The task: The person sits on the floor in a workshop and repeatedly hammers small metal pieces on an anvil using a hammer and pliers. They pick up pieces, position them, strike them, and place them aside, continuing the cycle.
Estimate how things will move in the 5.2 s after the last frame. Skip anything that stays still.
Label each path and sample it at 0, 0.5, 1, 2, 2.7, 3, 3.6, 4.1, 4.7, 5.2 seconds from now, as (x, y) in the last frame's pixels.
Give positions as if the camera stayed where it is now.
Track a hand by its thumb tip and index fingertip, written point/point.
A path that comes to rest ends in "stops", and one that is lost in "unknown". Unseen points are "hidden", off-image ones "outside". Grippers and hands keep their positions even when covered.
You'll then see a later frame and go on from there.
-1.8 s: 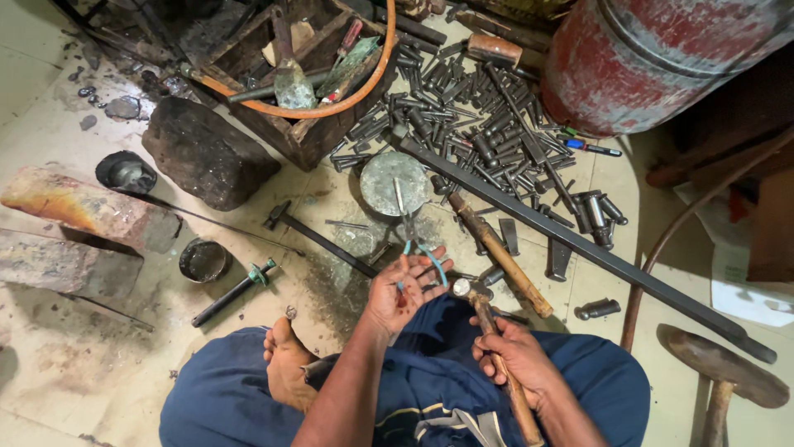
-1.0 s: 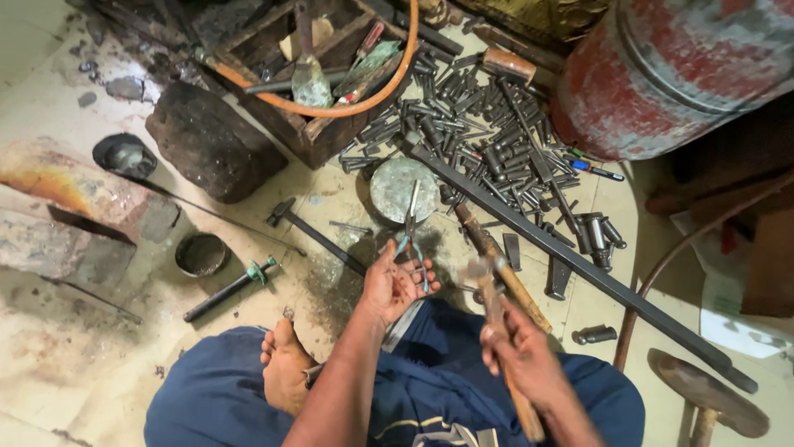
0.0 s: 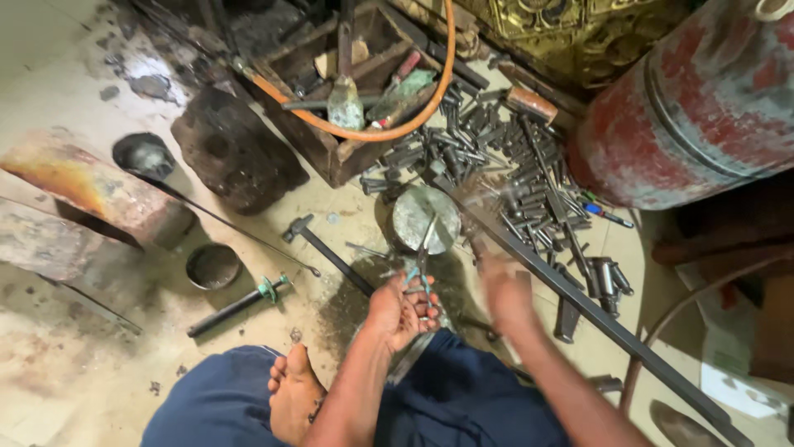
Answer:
wooden-handled ball-peen hammer: (486, 236) (469, 234) (459, 249) (479, 244) (652, 224) (537, 204) (716, 195) (562, 192) (498, 241) (491, 261)
blue-handled pliers: (419, 271) (414, 269) (410, 272) (412, 268) (412, 275) (411, 274) (412, 274) (412, 281) (415, 288) (392, 269)
small silver metal bar: (429, 231) (422, 230) (418, 233) (421, 229) (423, 231) (422, 231) (423, 232) (422, 239) (426, 239) (439, 257)
left hand: (401, 268)/(430, 278) (395, 271)/(425, 279) (392, 277)/(422, 284) (395, 268)/(424, 276) (393, 277)/(416, 289) (397, 272)/(421, 287) (391, 275)/(420, 294) (392, 280)/(415, 292) (399, 288)/(420, 309) (403, 249)/(396, 268)
right hand: (497, 261)/(502, 267) (498, 263)/(494, 256) (471, 259)/(472, 258) (480, 272)/(484, 261) (528, 268)/(530, 250) (523, 268)/(526, 249) (557, 251)/(566, 229) (509, 257)/(515, 234) (490, 286)/(493, 282) (485, 296)/(483, 290)

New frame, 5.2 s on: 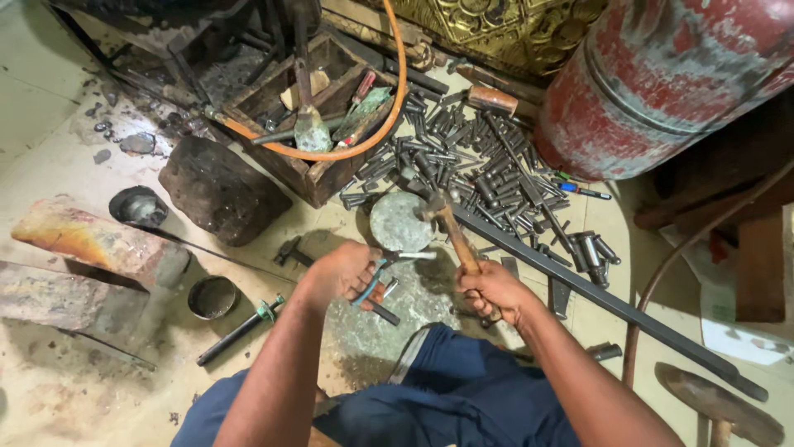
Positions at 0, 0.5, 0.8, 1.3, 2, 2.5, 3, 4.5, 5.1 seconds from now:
wooden-handled ball-peen hammer: (463, 251) (490, 287) (494, 305) (490, 305) (494, 304) (493, 305) (493, 305) (459, 238) (601, 188)
blue-handled pliers: (373, 273) (367, 245) (378, 294) (382, 286) (402, 296) (375, 284) (385, 290) (409, 278) (410, 280)
small silver metal bar: (418, 256) (381, 231) (417, 268) (417, 268) (417, 268) (417, 268) (417, 268) (409, 240) (407, 239)
left hand: (381, 253)/(378, 271) (371, 247)/(365, 257) (380, 304)/(370, 307) (393, 299)/(374, 302) (405, 310)/(398, 314) (389, 304)/(376, 306) (395, 305)/(377, 305) (415, 289)/(411, 293) (419, 290)/(415, 296)
right hand: (462, 284)/(460, 279) (485, 318)/(484, 312) (487, 338)/(488, 331) (483, 338)/(484, 335) (484, 339)/(485, 332) (483, 338)/(485, 331) (482, 339)/(485, 333) (461, 278)/(461, 262) (530, 246)/(529, 239)

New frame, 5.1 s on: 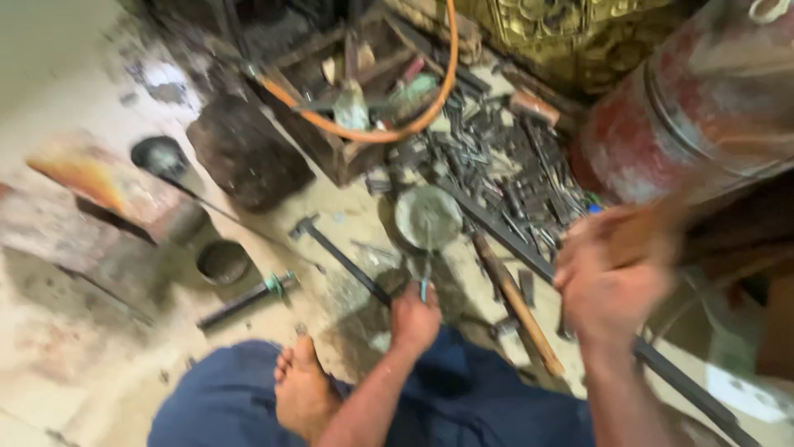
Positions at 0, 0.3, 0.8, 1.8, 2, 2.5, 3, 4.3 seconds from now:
wooden-handled ball-peen hammer: (658, 217) (484, 247) (500, 225) (681, 179) (547, 217) (461, 266) (458, 271) (469, 278)
blue-handled pliers: (426, 278) (424, 275) (420, 278) (422, 278) (422, 279) (419, 276) (414, 277) (387, 250)
small silver metal bar: (429, 236) (429, 234) (424, 235) (425, 237) (425, 235) (423, 240) (420, 236) (415, 227)
left hand: (434, 290)/(427, 296) (428, 281)/(424, 286) (428, 287)/(424, 291) (428, 287)/(425, 298) (427, 285)/(422, 296) (426, 287)/(419, 299) (422, 281)/(414, 293) (384, 270)/(375, 255)
right hand: (567, 265)/(566, 257) (482, 273)/(482, 261) (495, 266)/(497, 249) (579, 252)/(594, 226) (509, 272)/(513, 253) (474, 283)/(474, 267) (458, 273)/(457, 271) (456, 315)/(458, 313)

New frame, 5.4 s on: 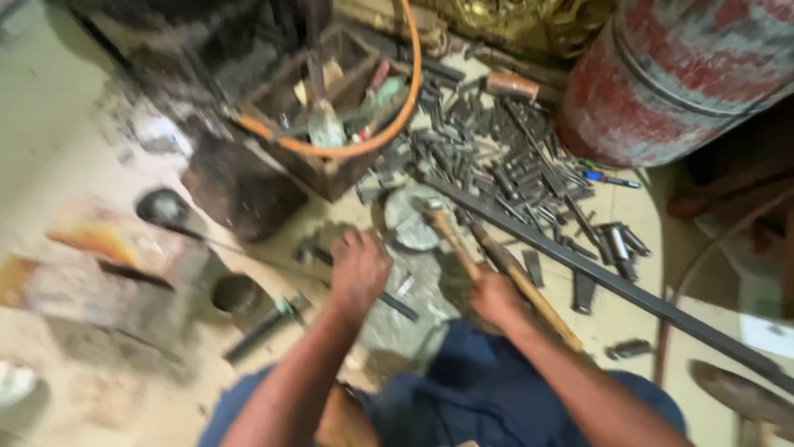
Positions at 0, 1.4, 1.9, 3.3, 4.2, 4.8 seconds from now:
wooden-handled ball-peen hammer: (462, 252) (499, 248) (499, 196) (561, 194) (502, 331) (508, 322)
blue-handled pliers: (375, 246) (410, 274) (418, 273) (383, 291) (376, 253) (383, 262)
small silver metal bar: (402, 227) (423, 235) (419, 236) (416, 230) (416, 230) (407, 231)
left hand: (375, 255)/(366, 241) (408, 297)/(398, 291) (416, 292)/(408, 286) (378, 300)/(367, 297) (384, 268)/(368, 267) (397, 273)/(385, 279)
right hand: (473, 276)/(473, 246) (487, 269)/(500, 254) (493, 229)/(501, 209) (535, 255)/(538, 252) (497, 370)/(495, 355) (503, 366)/(500, 352)

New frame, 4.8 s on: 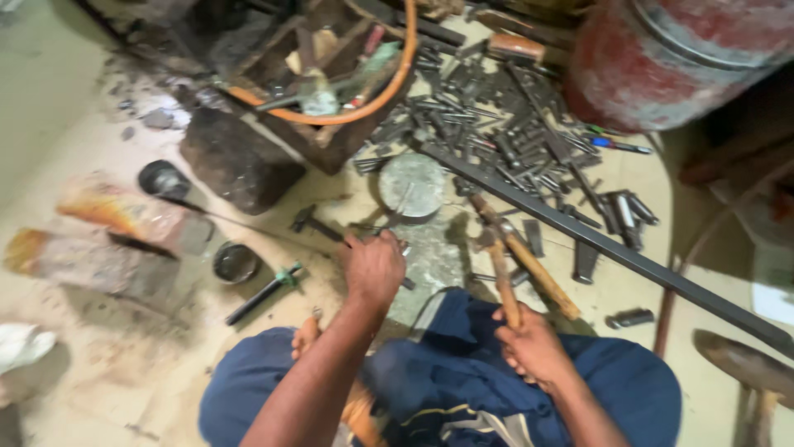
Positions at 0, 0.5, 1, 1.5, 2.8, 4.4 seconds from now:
wooden-handled ball-peen hammer: (505, 288) (496, 274) (427, 307) (431, 308) (464, 259) hidden
blue-handled pliers: (382, 232) (149, 287) (115, 281) (129, 279) (370, 222) hidden
small silver metal bar: (404, 200) (88, 258) (33, 281) stops
left hand: (394, 242)/(383, 248) (112, 291)/(144, 307) (63, 291)/(94, 291) (89, 287)/(113, 294) outside unknown
right hand: (500, 332)/(498, 318) (458, 281)/(457, 278) (309, 305)/(302, 319) (313, 306)/(302, 318) (437, 331)/(424, 301) (271, 406)/(273, 400)

